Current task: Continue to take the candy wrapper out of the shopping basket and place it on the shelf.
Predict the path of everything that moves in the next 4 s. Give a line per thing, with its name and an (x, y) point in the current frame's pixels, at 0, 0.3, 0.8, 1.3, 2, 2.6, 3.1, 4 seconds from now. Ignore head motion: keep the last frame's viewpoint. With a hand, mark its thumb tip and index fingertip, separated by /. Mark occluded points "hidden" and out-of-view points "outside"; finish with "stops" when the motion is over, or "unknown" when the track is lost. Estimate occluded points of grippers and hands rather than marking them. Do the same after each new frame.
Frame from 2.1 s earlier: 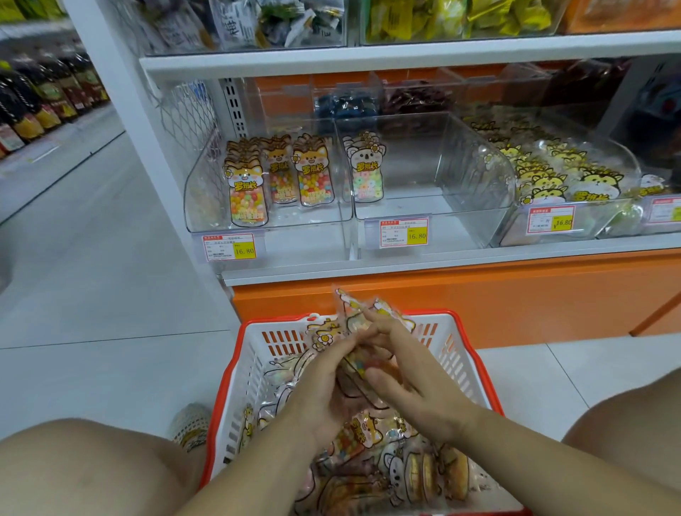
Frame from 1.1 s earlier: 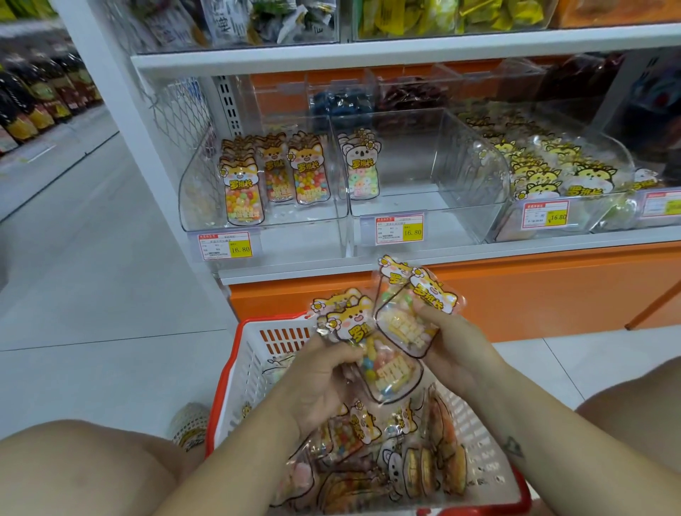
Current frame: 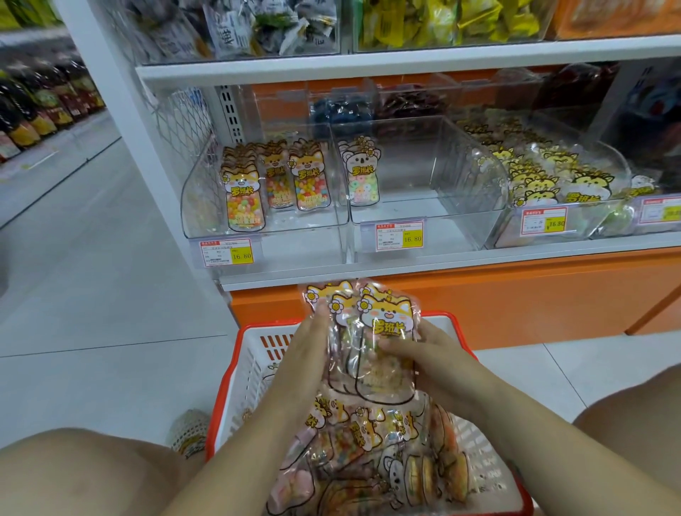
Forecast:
bunch of fox-print colorful candy packets: (369, 343) (369, 340) (308, 167) (310, 186) (315, 200) (318, 205) (317, 203) (312, 196)
left hand: (346, 311)/(347, 317) (387, 356)/(355, 314) (310, 195)/(279, 155) (313, 203)/(289, 181) (321, 206)/(278, 177) (312, 222)/(293, 201) (316, 218)/(290, 191) (312, 241)/(310, 209)
right hand: (377, 346)/(373, 323) (364, 350)/(357, 344) (312, 192)/(319, 153) (316, 184)/(319, 162) (325, 182)/(323, 150) (323, 183)/(313, 161) (323, 186)/(307, 157) (338, 235)/(331, 214)

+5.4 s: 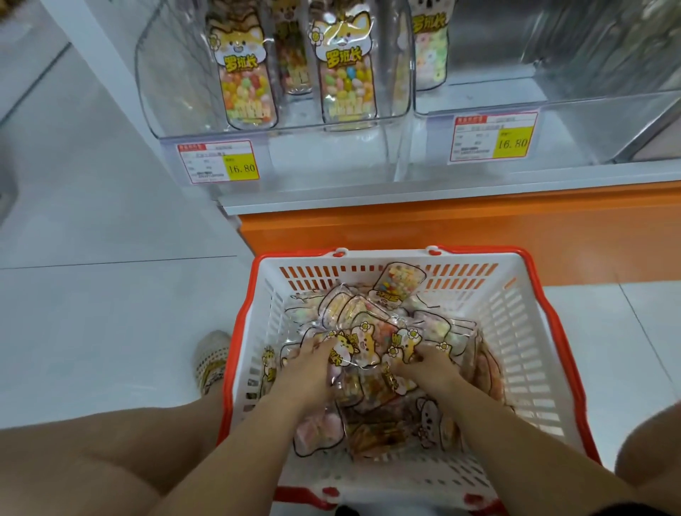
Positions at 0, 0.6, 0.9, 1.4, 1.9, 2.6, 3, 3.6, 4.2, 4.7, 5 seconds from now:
bunch of fox-print colorful candy packets: (396, 362) (431, 336) (414, 341) (408, 338) (361, 307) (411, 332) (358, 317) (330, 319) (379, 294) (308, 201) (298, 5)
left hand: (335, 393)/(335, 336) (385, 331)/(370, 282) (422, 355)/(384, 279) (393, 344)/(388, 309) (345, 298)/(342, 296) (407, 315)/(393, 300) (367, 328)/(341, 293) (326, 318)/(310, 308) (360, 306)/(357, 304) (345, 237)/(308, 210) (318, 63)/(269, 20)
right hand: (389, 367)/(413, 363) (432, 304)/(432, 298) (411, 303)/(416, 291) (428, 320)/(413, 291) (451, 313)/(433, 286) (417, 294)/(420, 275) (412, 275)/(417, 258) (414, 284)/(414, 288) (389, 320)/(432, 259) (381, 233)/(390, 168) (413, 82)/(410, 49)

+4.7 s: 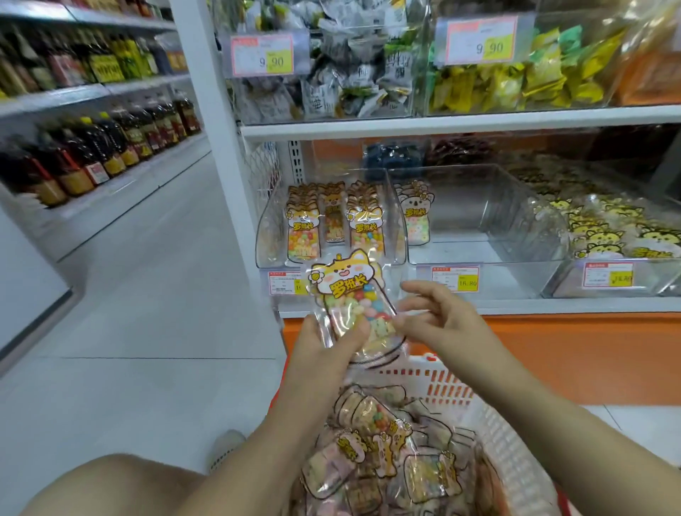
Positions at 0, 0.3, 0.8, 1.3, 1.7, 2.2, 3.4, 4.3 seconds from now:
bunch of fox-print colorful candy packets: (353, 306) (351, 217) (332, 238) (329, 219) (327, 219) (336, 236) (341, 224) (343, 237)
left hand: (374, 325)/(350, 312) (360, 241)/(335, 219) (329, 259)/(321, 227) (328, 243)/(310, 204) (290, 247)/(298, 240) (317, 231)/(320, 193) (301, 234)/(308, 207) (305, 227)/(313, 190)
right hand: (392, 324)/(396, 292) (406, 252)/(404, 237) (349, 241)/(344, 188) (331, 222)/(330, 200) (329, 223)/(317, 195) (338, 236)/(332, 219) (340, 222)/(331, 205) (341, 228)/(327, 203)

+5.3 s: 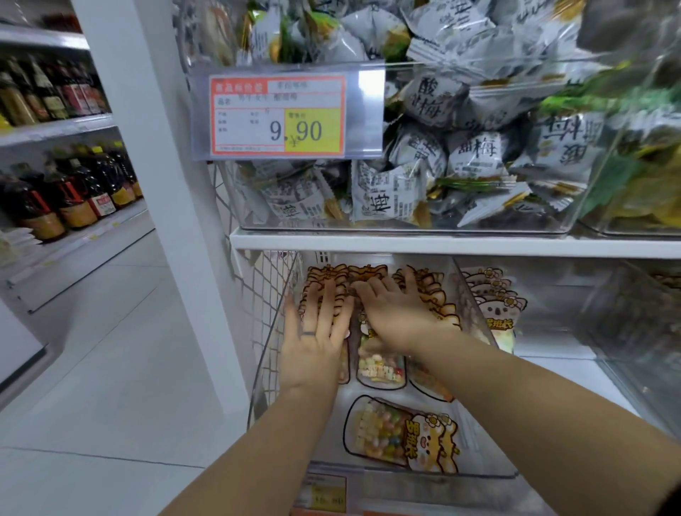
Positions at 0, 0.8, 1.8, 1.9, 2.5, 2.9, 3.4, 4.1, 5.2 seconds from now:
left hand: (343, 343)/(344, 295) (371, 368)/(399, 349) (372, 362)/(398, 335) (374, 361)/(398, 336) (352, 386)/(367, 376) (346, 370)/(375, 349) (344, 383)/(404, 364) (360, 396)/(421, 383) (368, 400)/(424, 388)
right hand: (362, 349)/(356, 283) (437, 342)/(434, 304) (439, 313)/(431, 299) (440, 307)/(430, 299) (429, 342)/(402, 291) (419, 396)/(404, 353) (419, 334)/(429, 301) (433, 300)/(415, 298) (414, 303)/(392, 292)

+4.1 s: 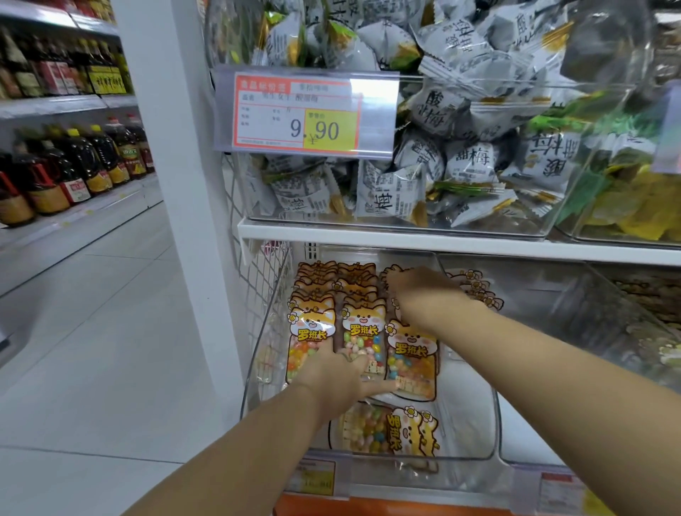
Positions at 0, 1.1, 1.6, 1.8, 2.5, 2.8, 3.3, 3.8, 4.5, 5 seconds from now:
right hand: (418, 297)/(401, 295) (400, 300)/(379, 289) (392, 403)/(392, 375) unknown

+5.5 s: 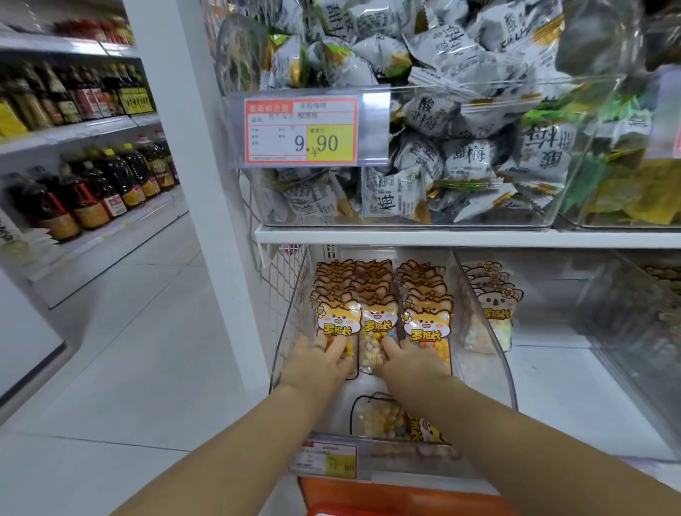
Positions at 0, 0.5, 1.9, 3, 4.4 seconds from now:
bunch of fox-print colorful candy packets: (394, 421) (394, 421) (394, 421) (394, 413) (424, 367)
left hand: (334, 370)/(347, 348) (344, 374)/(361, 345) (335, 363)/(355, 337) (378, 422)/(388, 378) (403, 373)/(408, 362)
right hand: (398, 384)/(381, 365) (379, 344)/(362, 340) (356, 367)/(350, 376) (424, 432)/(420, 395) (465, 395)/(431, 379)

